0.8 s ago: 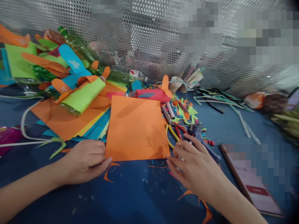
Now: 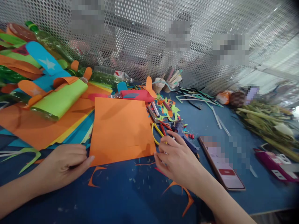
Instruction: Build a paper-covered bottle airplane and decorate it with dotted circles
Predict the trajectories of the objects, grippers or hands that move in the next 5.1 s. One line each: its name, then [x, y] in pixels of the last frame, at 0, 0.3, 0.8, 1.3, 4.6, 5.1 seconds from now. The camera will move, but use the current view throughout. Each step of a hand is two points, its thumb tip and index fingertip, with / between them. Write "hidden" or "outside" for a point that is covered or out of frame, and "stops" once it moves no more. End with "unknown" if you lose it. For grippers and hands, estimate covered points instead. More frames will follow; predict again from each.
large orange paper sheet: [122, 131] [125, 134] [122, 136] [144, 89] hidden [57, 54]
yellow and red handled scissors: [157, 128] [157, 128] [157, 128] [157, 128] [164, 116] [154, 128]
left hand: [94, 155]/[79, 170] [96, 161]/[92, 157] [103, 164]/[103, 158] unknown
right hand: [156, 154]/[161, 162] [152, 151]/[152, 149] [145, 159]/[144, 157] [186, 141]/[189, 138] [156, 121]/[157, 121] [161, 124]/[141, 134]

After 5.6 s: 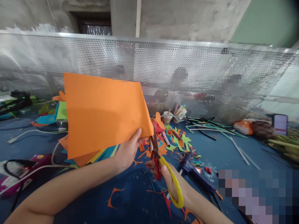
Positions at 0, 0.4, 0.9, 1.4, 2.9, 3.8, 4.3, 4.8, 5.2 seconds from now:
large orange paper sheet: [107, 113] [117, 122] [115, 119] [116, 120] [118, 118] [125, 124] stops
yellow and red handled scissors: [158, 157] [161, 156] [161, 155] [162, 156] [162, 155] [166, 154] stops
left hand: [140, 128]/[136, 120] [144, 132]/[139, 122] [144, 131]/[139, 120] [145, 132]/[140, 121] [145, 132]/[144, 124] [151, 142]/[154, 140] stops
right hand: [159, 164]/[148, 163] [162, 161]/[148, 164] [164, 160]/[147, 165] [165, 163]/[156, 174] [162, 161]/[163, 173] [167, 160]/[159, 171] [166, 157]/[163, 168] [164, 157]/[164, 166] [162, 156]/[164, 166]

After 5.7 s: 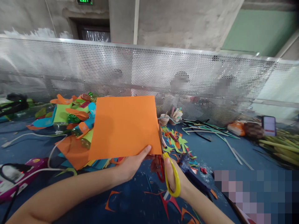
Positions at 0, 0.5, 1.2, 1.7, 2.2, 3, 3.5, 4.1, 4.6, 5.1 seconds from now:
large orange paper sheet: [126, 126] [126, 127] [130, 131] [130, 132] [132, 137] [122, 151] [126, 159] [126, 162] [124, 165] [127, 165]
yellow and red handled scissors: [164, 154] [167, 153] [167, 152] [167, 152] [167, 153] [160, 159] stops
left hand: [149, 146]/[149, 142] [152, 149]/[154, 149] [152, 150]/[155, 153] [153, 151]/[155, 152] [172, 203]/[166, 220] [137, 121]/[143, 116] [139, 126]/[149, 116] [138, 130]/[150, 117] stops
right hand: [164, 156]/[154, 168] [163, 156]/[158, 163] [164, 153]/[158, 165] [163, 152]/[157, 162] [162, 152]/[165, 165] [159, 164]/[155, 175] [160, 164]/[161, 178] [159, 165]/[163, 178] [159, 164]/[163, 177] unknown

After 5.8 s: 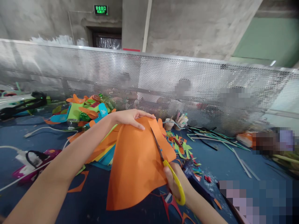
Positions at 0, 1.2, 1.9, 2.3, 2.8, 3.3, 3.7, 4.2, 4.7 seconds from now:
large orange paper sheet: [135, 161] [135, 173] [135, 173] [135, 172] [137, 177] [140, 179] [139, 178] [138, 180] [138, 181]
left hand: [144, 130]/[156, 118] [149, 140]/[162, 124] [148, 139]/[161, 123] [147, 139]/[159, 125] [150, 144]/[164, 128] [151, 145]/[165, 129] [149, 145]/[163, 128] [149, 146]/[164, 130] [150, 147]/[164, 130]
right hand: [162, 163]/[169, 177] [162, 164]/[152, 162] [160, 164]/[153, 157] [163, 165]/[154, 152] [162, 165]/[156, 151] [163, 162]/[156, 150] [162, 162]/[155, 151] [162, 165]/[153, 155] [163, 164]/[155, 153]

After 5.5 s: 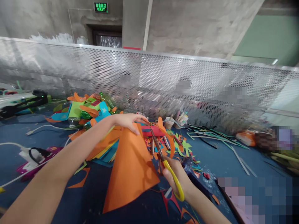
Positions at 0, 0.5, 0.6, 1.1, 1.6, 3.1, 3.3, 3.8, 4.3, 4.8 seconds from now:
large orange paper sheet: [131, 166] [108, 152] [112, 151] [120, 140] stops
yellow and red handled scissors: [164, 161] [177, 148] [176, 148] [171, 145] stops
orange paper strip: [167, 134] [137, 120] [140, 118] [160, 141] [160, 157] [166, 145] [166, 145] [168, 141] [168, 139] [169, 138]
left hand: [138, 136]/[149, 123] [119, 126]/[124, 116] [126, 120]/[127, 110] [158, 112]/[159, 106] [158, 134]/[156, 132] [164, 142]/[163, 139] [164, 140]/[163, 141] [164, 136]/[165, 137] [165, 136]/[165, 137] [163, 134]/[165, 132]
right hand: [161, 167]/[164, 173] [176, 150]/[181, 154] [176, 151]/[180, 152] [171, 147]/[172, 143] [161, 160]/[157, 160] [169, 146]/[173, 151] [169, 146]/[174, 150] [171, 144]/[171, 147] [172, 144]/[174, 147] [173, 144]/[175, 143]

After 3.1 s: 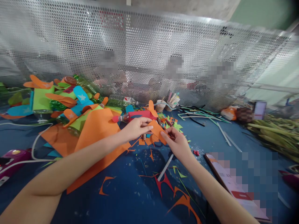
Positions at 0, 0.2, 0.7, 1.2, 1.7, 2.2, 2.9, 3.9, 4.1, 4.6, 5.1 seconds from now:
orange paper strip: [158, 131] [158, 131] [159, 126] [160, 125] [161, 123] [160, 122] [159, 121] [148, 139] [148, 140] [148, 138] [144, 140]
left hand: [155, 128]/[155, 125] [155, 127]/[155, 127] [155, 122]/[156, 123] [156, 122]/[156, 123] [154, 119]/[156, 117] [152, 117]/[155, 114] [152, 117]/[154, 114] [154, 135]/[153, 133] [153, 137]/[152, 136] [154, 134]/[152, 134] [155, 136]/[154, 137]
right hand: [161, 132]/[165, 136] [161, 132]/[167, 135] [163, 130]/[164, 132] [165, 130]/[167, 132] [166, 129]/[167, 128] [167, 129]/[169, 127] [174, 124]/[170, 124] [159, 135]/[161, 139] [160, 134]/[159, 138] [161, 133]/[162, 141] [159, 135]/[161, 144]

